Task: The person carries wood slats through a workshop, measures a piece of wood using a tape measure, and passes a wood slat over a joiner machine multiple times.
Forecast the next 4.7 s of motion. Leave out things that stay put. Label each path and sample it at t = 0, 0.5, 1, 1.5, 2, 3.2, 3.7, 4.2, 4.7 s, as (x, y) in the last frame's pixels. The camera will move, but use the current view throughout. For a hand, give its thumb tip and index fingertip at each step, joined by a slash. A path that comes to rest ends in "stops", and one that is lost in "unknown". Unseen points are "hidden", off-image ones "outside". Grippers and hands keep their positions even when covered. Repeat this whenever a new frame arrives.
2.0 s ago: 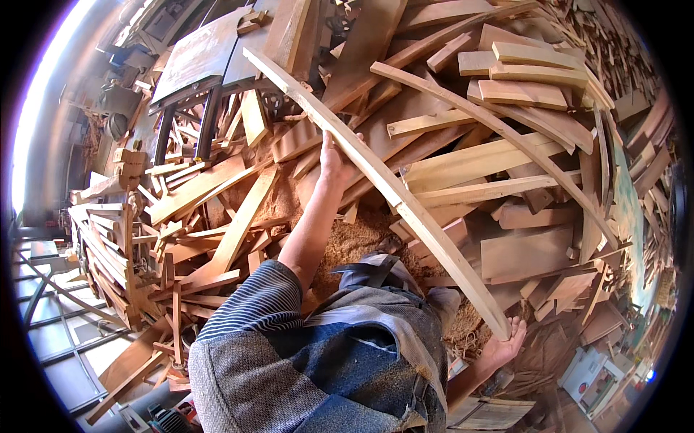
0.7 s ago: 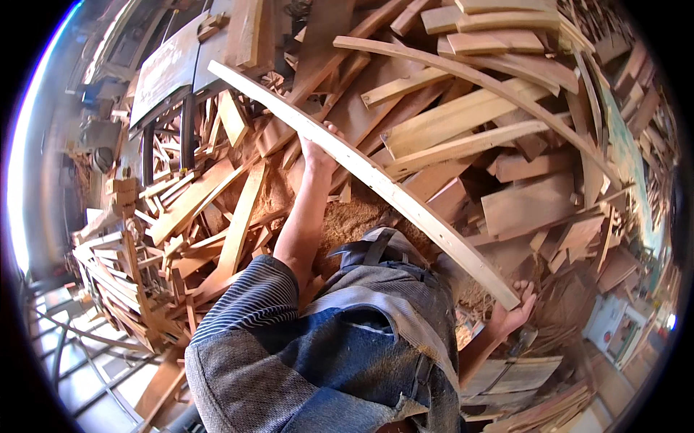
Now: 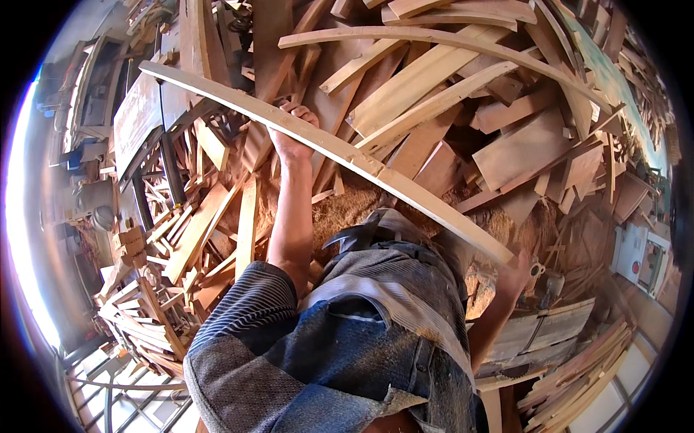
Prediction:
long pale wood slat: (334, 148) (332, 151) (329, 159) (317, 149) (370, 121) (442, 294) (431, 318) (466, 331) (440, 340)
left hand: (269, 108)/(282, 108) (278, 103)/(290, 97) (282, 112)/(296, 107) (295, 117)/(308, 117) (384, 85)/(399, 93) (459, 286)/(455, 297) (475, 296)/(468, 304) (451, 325)/(442, 328) (451, 277)/(447, 275)
right hand: (514, 254)/(516, 245) (520, 258)/(521, 247) (529, 251)/(531, 240) (512, 266)/(524, 257) (487, 325)/(484, 316) (367, 355)/(371, 350) (425, 337)/(427, 324) (424, 336)/(424, 335) (355, 343)/(357, 347)

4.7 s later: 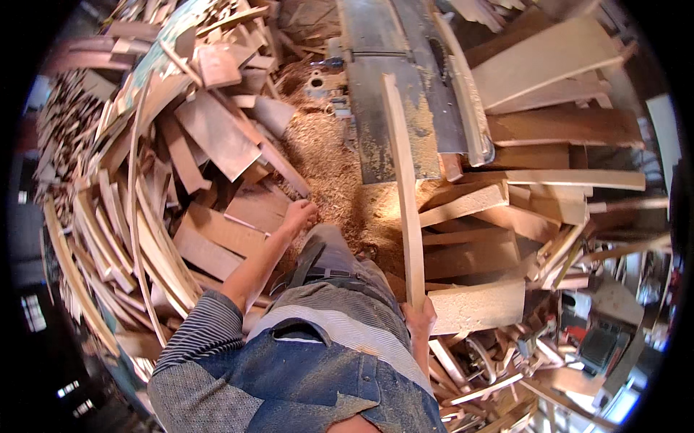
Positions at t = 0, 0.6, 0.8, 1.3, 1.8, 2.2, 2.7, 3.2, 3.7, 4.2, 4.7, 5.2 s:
long pale wood slat: (407, 189) (406, 177) (406, 176) (394, 175) (394, 160) (396, 164) (391, 165) (388, 146) (387, 140) (385, 133) (384, 120) (382, 124)
shorter wood slat: (464, 114) (464, 114) (464, 114) (464, 114) (464, 114) (464, 114) (464, 114) (464, 114) (464, 114) (464, 114) (464, 114) (465, 96)
left hand: (317, 205)/(316, 209) (337, 120)/(328, 115) (341, 103)/(335, 96) (340, 102)/(335, 106) (344, 103)/(335, 103) (411, 146)/(399, 130) (398, 136)/(389, 121) (394, 115)/(385, 101) (391, 104)/(383, 92) (386, 97)/(379, 85) (387, 83)/(380, 73) (386, 79)/(379, 68)
right hand: (407, 304)/(417, 298) (415, 300)/(429, 289) (411, 295)/(423, 287) (402, 294)/(415, 284) (404, 273)/(415, 265) (400, 269)/(408, 262) (400, 258)/(409, 250) (392, 239)/(405, 230) (392, 224)/(403, 219) (392, 222)/(403, 197) (391, 200)/(395, 178) (475, 143)/(485, 142)

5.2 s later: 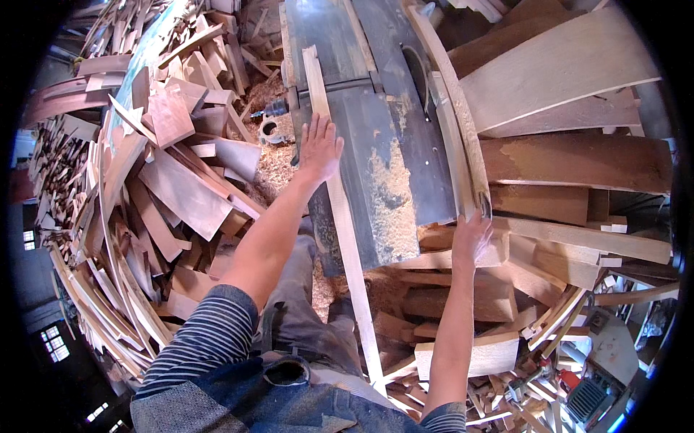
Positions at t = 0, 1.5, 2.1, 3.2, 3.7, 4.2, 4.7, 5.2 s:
long pale wood slat: (339, 206) (337, 192) (332, 165) (326, 126) (324, 123) (327, 133) (322, 115) (319, 90)
shorter wood slat: (453, 143) (421, 196) stops
left hand: (340, 139)/(330, 122) (332, 112)/(323, 96) (325, 79)/(317, 67) (331, 57)/(321, 45) (336, 106)/(325, 91) (328, 80)/(321, 67) (327, 65)/(321, 53) (311, 55)/(304, 44)
right hand: (464, 218)/(478, 213) (359, 308)/(365, 289) (350, 271)/(356, 249) (331, 197)/(337, 173) (325, 163)/(327, 147) (335, 211)/(344, 186) (332, 226)/(335, 208) (328, 175)/(331, 157)

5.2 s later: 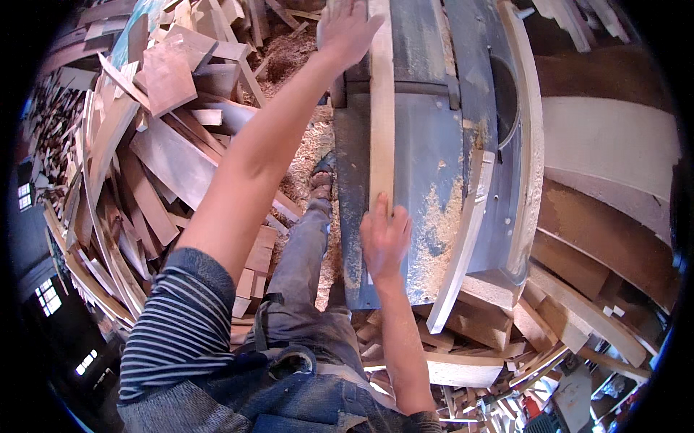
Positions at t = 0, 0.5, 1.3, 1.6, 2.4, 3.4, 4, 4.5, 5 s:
long pale wood slat: (382, 92) (372, 44) outside outside (394, 293) (412, 319) (412, 320) (412, 311) (400, 287)
left hand: (373, 31)/(365, 13) (262, 286)/(257, 283) (273, 286)/(266, 284) (256, 264)/(247, 261) (384, 344)/(400, 343) (402, 380)/(410, 369) (400, 377)/(408, 364) (397, 370)/(407, 361) (324, 340)/(321, 338)
right hand: (374, 215)/(383, 196) (371, 129)/(383, 108) (374, 27)/(382, 14) (380, 11)/outside (397, 390)/(393, 372) (410, 394)/(396, 390) (409, 392)/(394, 392) (406, 394)/(399, 389) (384, 393)/(387, 383)

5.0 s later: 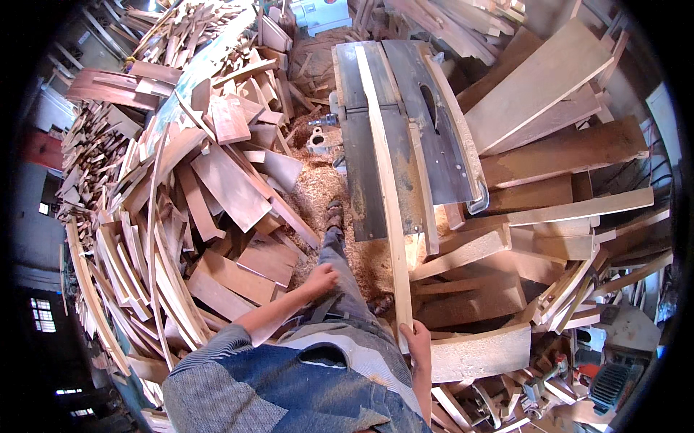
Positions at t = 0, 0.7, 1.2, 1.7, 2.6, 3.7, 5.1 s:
long pale wood slat: (388, 184) (392, 181) (395, 199) (395, 204) (380, 178) (349, 177) (340, 193)
yellow tape measure: hidden hidden hidden hidden hidden (340, 259) (386, 254)
left hand: (338, 274)/(336, 276) (329, 304)/(333, 305) (336, 298)/(339, 292) (335, 288)/(337, 282) (327, 307)/(329, 302) (329, 242)/(359, 246) (332, 246)/(351, 248)
right hand: (402, 326)/(404, 323) (413, 328)/(425, 319) (417, 323)/(423, 315) (412, 319)/(420, 311) (385, 281)/(387, 266) (351, 288)/(366, 261) (386, 243)/(384, 231)

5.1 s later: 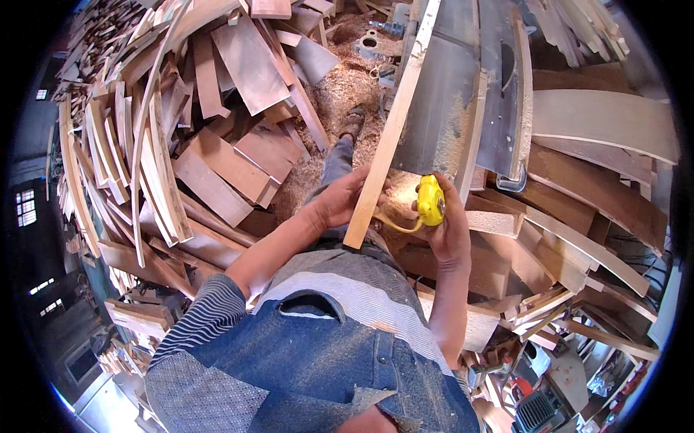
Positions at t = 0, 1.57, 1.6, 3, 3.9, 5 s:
long pale wood slat: (399, 108) (398, 124) (399, 124) (404, 120) (401, 120) (415, 84)
yellow tape measure: (430, 201) (458, 214) (458, 214) (425, 177) (422, 173) (433, 220)
left hand: (367, 165)/(388, 175) (368, 163)/(387, 177) (369, 163)/(387, 176) (369, 149)/(393, 179) (370, 148)/(390, 182) (373, 160)/(389, 183)
right hand: (442, 192)/(432, 172) (456, 219)/(458, 195) (455, 219)/(458, 196) (424, 181)/(424, 160) (421, 179)/(419, 160) (430, 210)/(441, 194)

